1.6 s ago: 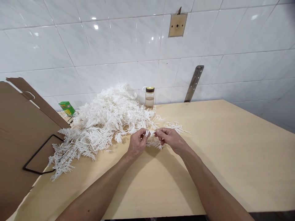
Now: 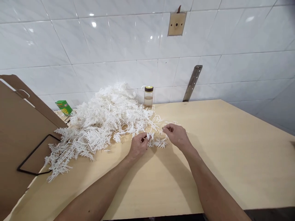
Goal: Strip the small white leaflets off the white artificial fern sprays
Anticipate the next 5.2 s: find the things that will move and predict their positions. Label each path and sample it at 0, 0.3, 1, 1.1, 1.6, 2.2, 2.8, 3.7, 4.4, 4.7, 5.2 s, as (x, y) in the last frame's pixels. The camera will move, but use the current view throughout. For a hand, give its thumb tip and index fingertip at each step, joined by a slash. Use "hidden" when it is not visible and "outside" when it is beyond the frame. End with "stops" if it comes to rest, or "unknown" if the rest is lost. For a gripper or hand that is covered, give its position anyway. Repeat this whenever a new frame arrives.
white artificial fern spray: (155, 136) (152, 136) (152, 136) (152, 136) (151, 135) (154, 135) (150, 134) stops
right hand: (164, 129)/(164, 132) (153, 134)/(153, 137) (154, 135)/(154, 138) (155, 135)/(154, 138) (155, 136)/(154, 138) (169, 127)/(169, 129) (153, 133)/(153, 136) (154, 134)/(153, 137) (153, 133)/(151, 133) (152, 134)/(148, 134) (152, 133)/(150, 136)

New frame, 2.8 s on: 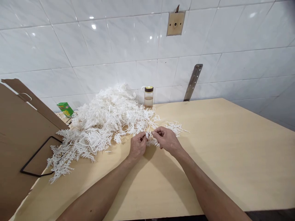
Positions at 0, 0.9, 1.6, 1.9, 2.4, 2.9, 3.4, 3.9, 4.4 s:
right hand: (153, 133)/(154, 136) (155, 135)/(153, 137) (153, 134)/(151, 133) (152, 135)/(149, 135) (153, 134)/(151, 136) (153, 134)/(149, 135) (152, 135)/(149, 137) (170, 128)/(167, 129) (153, 133)/(151, 136)

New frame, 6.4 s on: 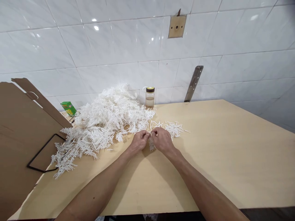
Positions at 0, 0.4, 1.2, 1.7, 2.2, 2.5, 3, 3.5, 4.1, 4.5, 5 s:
white artificial fern spray: (152, 136) (156, 135) (153, 136) (154, 135) (153, 136) (158, 136) (153, 135) (150, 137) (151, 136) stops
left hand: (150, 134)/(148, 139) (149, 134)/(149, 137) (150, 137)/(150, 141) (150, 137)/(150, 141) (150, 137)/(150, 142) (152, 136)/(152, 140) (145, 126)/(145, 129) (145, 127)/(145, 128) (141, 125)/(140, 130) (153, 134)/(150, 137) (150, 133)/(145, 132)
right hand: (153, 133)/(152, 135) (170, 126)/(168, 127) (153, 134)/(155, 141) (154, 135)/(154, 140) (155, 134)/(153, 138) (169, 126)/(167, 128) (162, 128)/(160, 129) (154, 136)/(154, 137) (155, 133)/(156, 136) (155, 130)/(157, 133) (155, 133)/(156, 133)

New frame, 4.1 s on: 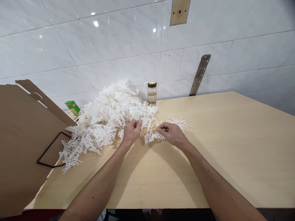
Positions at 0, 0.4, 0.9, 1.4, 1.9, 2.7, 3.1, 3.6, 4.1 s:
left hand: (143, 122)/(142, 126) (155, 131)/(152, 134) (152, 129)/(148, 128) (153, 130)/(150, 134) (154, 132)/(152, 134) (156, 130)/(154, 133) (155, 130)/(151, 132) (156, 131)/(151, 133) (154, 130)/(151, 131)
right hand: (158, 130)/(159, 132) (157, 127)/(159, 129) (158, 129)/(159, 129) (157, 128)/(158, 128) (159, 126)/(159, 126) (158, 127)/(159, 130) (157, 130)/(159, 133) (158, 129)/(157, 128) (157, 131)/(159, 133)

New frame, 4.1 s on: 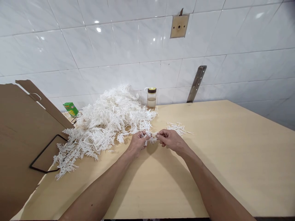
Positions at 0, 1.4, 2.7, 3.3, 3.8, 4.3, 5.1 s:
left hand: (154, 135)/(150, 136) (153, 136)/(149, 140) (153, 141)/(151, 144) (156, 141)/(151, 144) (156, 142)/(151, 145) (154, 143)/(150, 144) (149, 141)/(146, 144)
right hand: (157, 136)/(158, 138) (160, 138)/(158, 140) (157, 139)/(156, 142) (157, 139)/(157, 142) (158, 140)/(156, 143) (157, 141)/(156, 145) (155, 139)/(155, 142)

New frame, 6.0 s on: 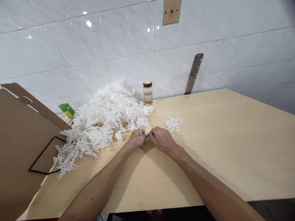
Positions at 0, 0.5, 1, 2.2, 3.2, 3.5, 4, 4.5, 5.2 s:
left hand: (150, 137)/(145, 140) (151, 130)/(143, 134) (152, 131)/(145, 136) (144, 131)/(144, 133) (153, 136)/(150, 139) (154, 137)/(150, 136) (152, 132)/(151, 130) (151, 132)/(150, 133) (150, 130)/(149, 131)
right hand: (152, 133)/(152, 137) (165, 124)/(163, 122) (151, 130)/(149, 133) (155, 131)/(154, 133) (151, 134)/(150, 135) (153, 133)/(153, 135) (152, 130)/(154, 130) (153, 130)/(154, 135) (150, 133)/(151, 134)

